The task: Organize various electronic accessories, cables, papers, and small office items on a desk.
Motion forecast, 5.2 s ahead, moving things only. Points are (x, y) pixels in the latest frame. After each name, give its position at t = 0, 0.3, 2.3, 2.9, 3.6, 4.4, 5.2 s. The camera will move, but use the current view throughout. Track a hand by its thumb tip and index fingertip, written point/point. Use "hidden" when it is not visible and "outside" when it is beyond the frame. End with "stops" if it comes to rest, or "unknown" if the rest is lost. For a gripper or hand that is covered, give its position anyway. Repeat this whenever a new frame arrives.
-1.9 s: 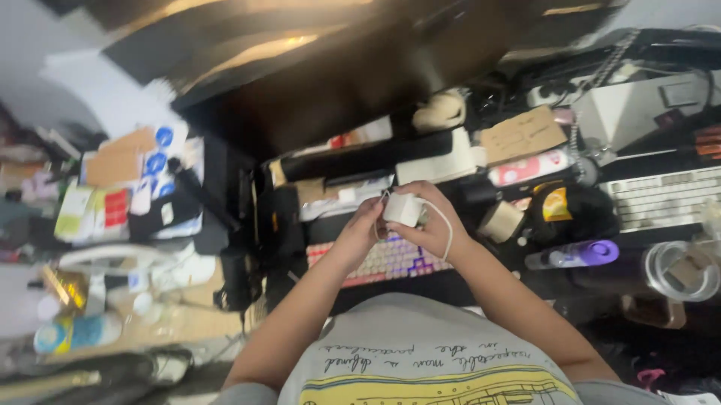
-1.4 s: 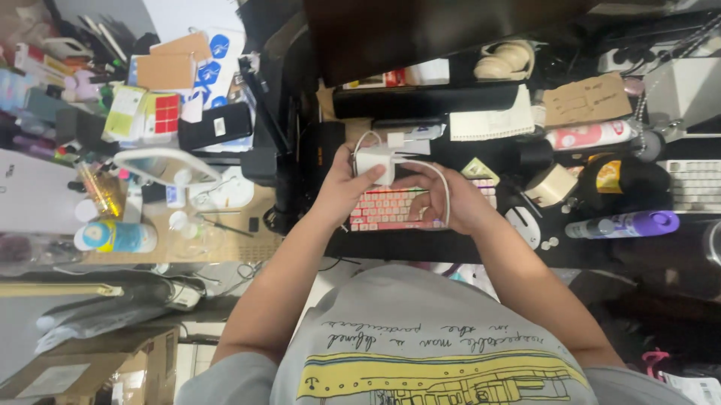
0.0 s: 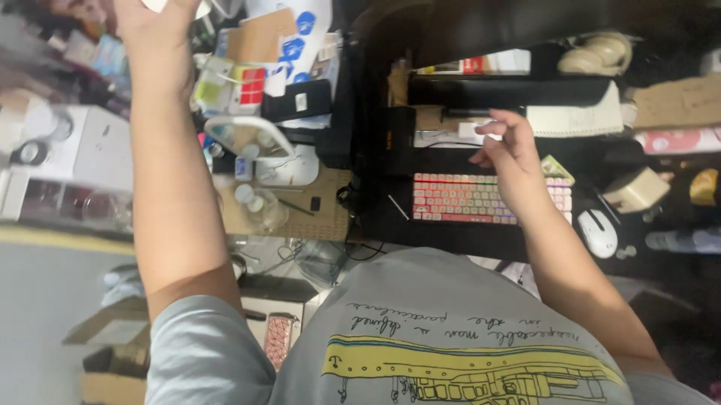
white charger with cable: (158, 4) (279, 23) (249, 102) stops
black computer monitor: (518, 17) (518, 17) outside outside outside stops
long black soundbar: (507, 91) (507, 91) (507, 91) (507, 91) (489, 97) (496, 75) (595, 213)
left hand: (197, 4)/outside (281, 42)/(270, 4) outside outside (399, 18)/outside (394, 101)/(369, 67) (463, 120)/(468, 130)
right hand: (487, 145)/(489, 117) (501, 174)/(511, 152) outside outside (518, 121)/(507, 82) (514, 118)/(515, 72) (560, 261)/(603, 221)

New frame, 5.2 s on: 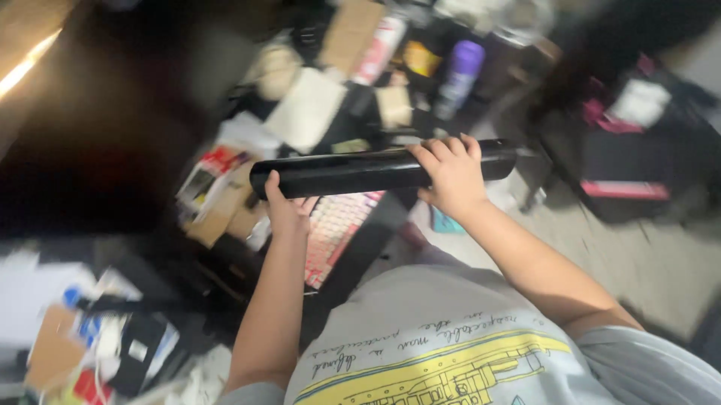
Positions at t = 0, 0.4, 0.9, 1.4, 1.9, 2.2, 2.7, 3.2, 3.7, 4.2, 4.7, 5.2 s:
long black soundbar: (383, 170) (524, 245) (618, 218) (704, 177) (704, 165) (704, 165) outside outside hidden hidden hidden hidden
black stick-shaped device: (283, 163) (283, 163) (283, 163) (283, 163) (283, 163) (283, 163) (283, 163) (283, 163) (283, 163) (283, 163) (300, 181) (290, 183)
left hand: (274, 172)/(290, 167) (420, 194)/(409, 191) (565, 198)/(554, 198) (627, 240)/(607, 215) (607, 224)/(599, 196) (608, 222)/(598, 194) (610, 225)/(593, 206) (590, 197)/(583, 186) (414, 215)/(405, 204) (316, 234)/(308, 223) (290, 278)/(283, 268) (289, 280)/(283, 271)
right hand: (426, 191)/(412, 145) (541, 292)/(547, 244) (584, 280)/(600, 259) (640, 202)/(634, 212) (642, 182)/(636, 196) (642, 181)/(653, 208) (638, 204)/(662, 212) (577, 182)/(571, 180) (403, 198)/(396, 197) (351, 209)/(346, 202) (329, 168)/(314, 150) (311, 170)/(300, 158)

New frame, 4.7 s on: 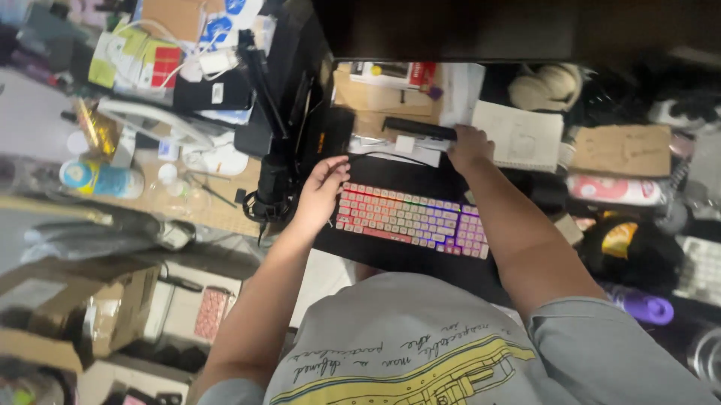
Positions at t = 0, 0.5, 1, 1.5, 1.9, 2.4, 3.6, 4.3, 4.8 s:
black stick-shaped device: (420, 128) (418, 121) (398, 159) (227, 175) (268, 164) (266, 156) (274, 162) stops
small white power adapter: (404, 144) (404, 144) (404, 144) (404, 144) (404, 144) (404, 144) (421, 142) (256, 208) (190, 145)
left hand: (341, 172)/(346, 160) (339, 171)/(343, 161) (360, 185)/(358, 152) (228, 221)/(206, 203) (252, 210)/(243, 189) (261, 195)/(245, 179) (290, 184)/(279, 162) (284, 201)/(266, 176) (214, 146)/(194, 127)
right hand: (448, 151)/(459, 127) (445, 136)/(451, 119) (415, 172)/(417, 170) (372, 170)/(359, 173) (410, 165)/(402, 166) (464, 185)/(461, 183) (422, 155)/(435, 132) (291, 207)/(269, 179) (312, 218)/(308, 188)

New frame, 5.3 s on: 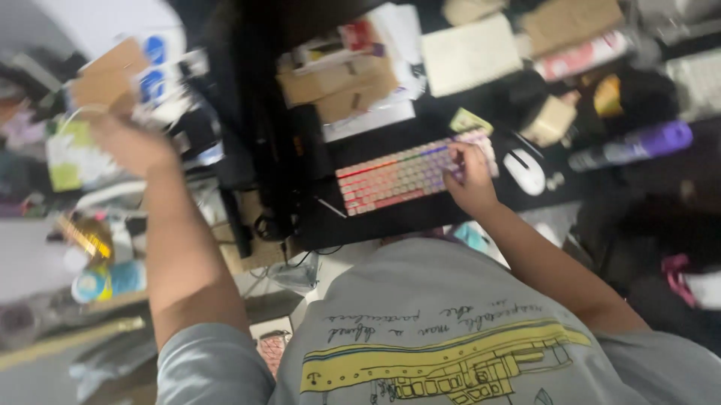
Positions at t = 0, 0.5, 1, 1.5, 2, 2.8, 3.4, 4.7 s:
small white power adapter: (161, 147) (182, 121) stops
white computer mouse: (524, 171) (524, 171) (521, 161) (526, 162) (537, 194) stops
small black clip: hidden hidden hidden hidden hidden (442, 134) (368, 173) (270, 325)
thin pen-like tool: (530, 145) (530, 145) (530, 145) (530, 145) (525, 142) (479, 154) (403, 159) (293, 278)
left hand: (141, 125)/(125, 113) (163, 123)/(123, 104) (425, 157)/(420, 136) (447, 168)/(446, 149) (451, 166)/(451, 148) (442, 151)/(429, 137) (378, 173)/(358, 161) (281, 329)/(263, 322)
right hand: (447, 173)/(451, 148) (494, 174)/(506, 153) (526, 180)/(546, 150) (524, 175)/(552, 147) (539, 154)/(544, 145) (498, 159)/(500, 155) (431, 160)/(429, 157) (291, 273)/(289, 275)

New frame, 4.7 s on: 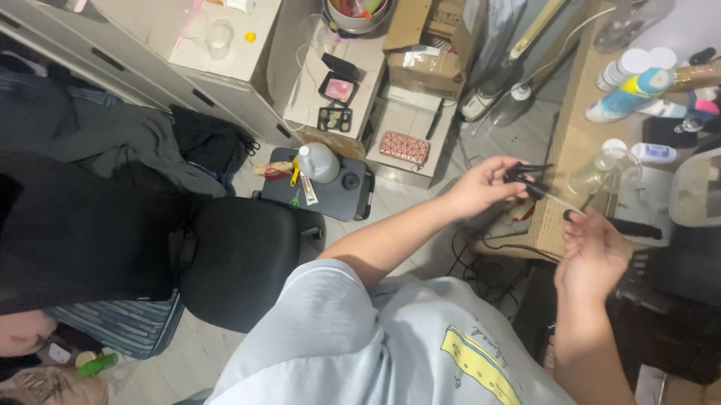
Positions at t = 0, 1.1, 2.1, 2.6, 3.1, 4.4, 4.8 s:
small black clip: (525, 173) (608, 195) (536, 147) (551, 128) (551, 126) (579, 137) (579, 137)
thin pen-like tool: (552, 197) (639, 228) hidden hidden hidden hidden hidden
black cardboard box with flip lid: (714, 264) (714, 264) (714, 264) (714, 264) (714, 264) (697, 249) (708, 348)
left hand: (519, 186)/(527, 165) (597, 204)/(614, 190) (540, 159)/(534, 156) (554, 138)/(551, 127) (542, 152)/(553, 143) (639, 264)/(692, 223) (633, 316)/outside
right hand: (596, 218)/(588, 211) (709, 265)/(697, 250) (715, 353)/(706, 343) (663, 360)/(656, 348) (647, 361)/(641, 349) outside outside/(651, 400)

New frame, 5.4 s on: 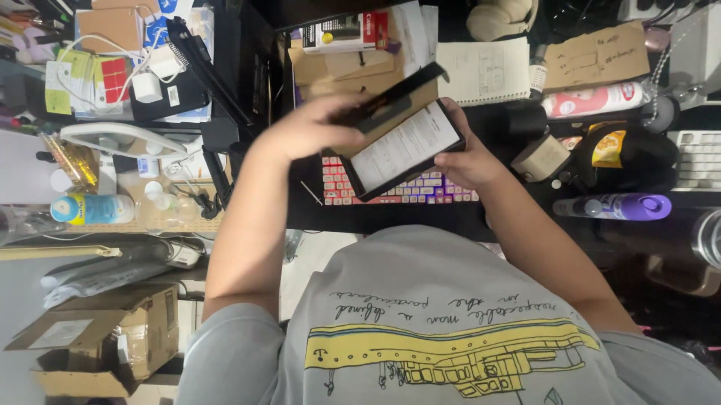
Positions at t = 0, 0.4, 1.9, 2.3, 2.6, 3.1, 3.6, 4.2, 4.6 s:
black cardboard box with flip lid: (400, 141) (392, 137) (378, 133) (362, 127) (370, 130) (373, 134) (361, 135) (369, 143) (365, 142)
white instruction leaflet: (403, 147) (395, 148) (383, 145) (374, 141) (378, 144) (378, 154) (361, 161) (377, 171) (373, 160)
coiled white cable: hidden hidden hidden hidden hidden hidden (385, 134) (395, 153) (434, 119)
left hand: (356, 142)/(370, 97) (332, 127)/(335, 111) (325, 130)/(334, 124) (323, 126)/(328, 115) (334, 128)/(333, 116) (338, 133)/(337, 125) (319, 134)/(317, 122) (327, 141)/(328, 133) (323, 141)/(329, 132)
right hand: (438, 159)/(439, 101) (429, 160)/(438, 95) (415, 132)/(420, 105) (413, 134)/(426, 117) (398, 157)/(408, 109) (397, 171)/(391, 127) (415, 168)/(394, 155) (406, 163)/(403, 143) (431, 129)/(433, 112)

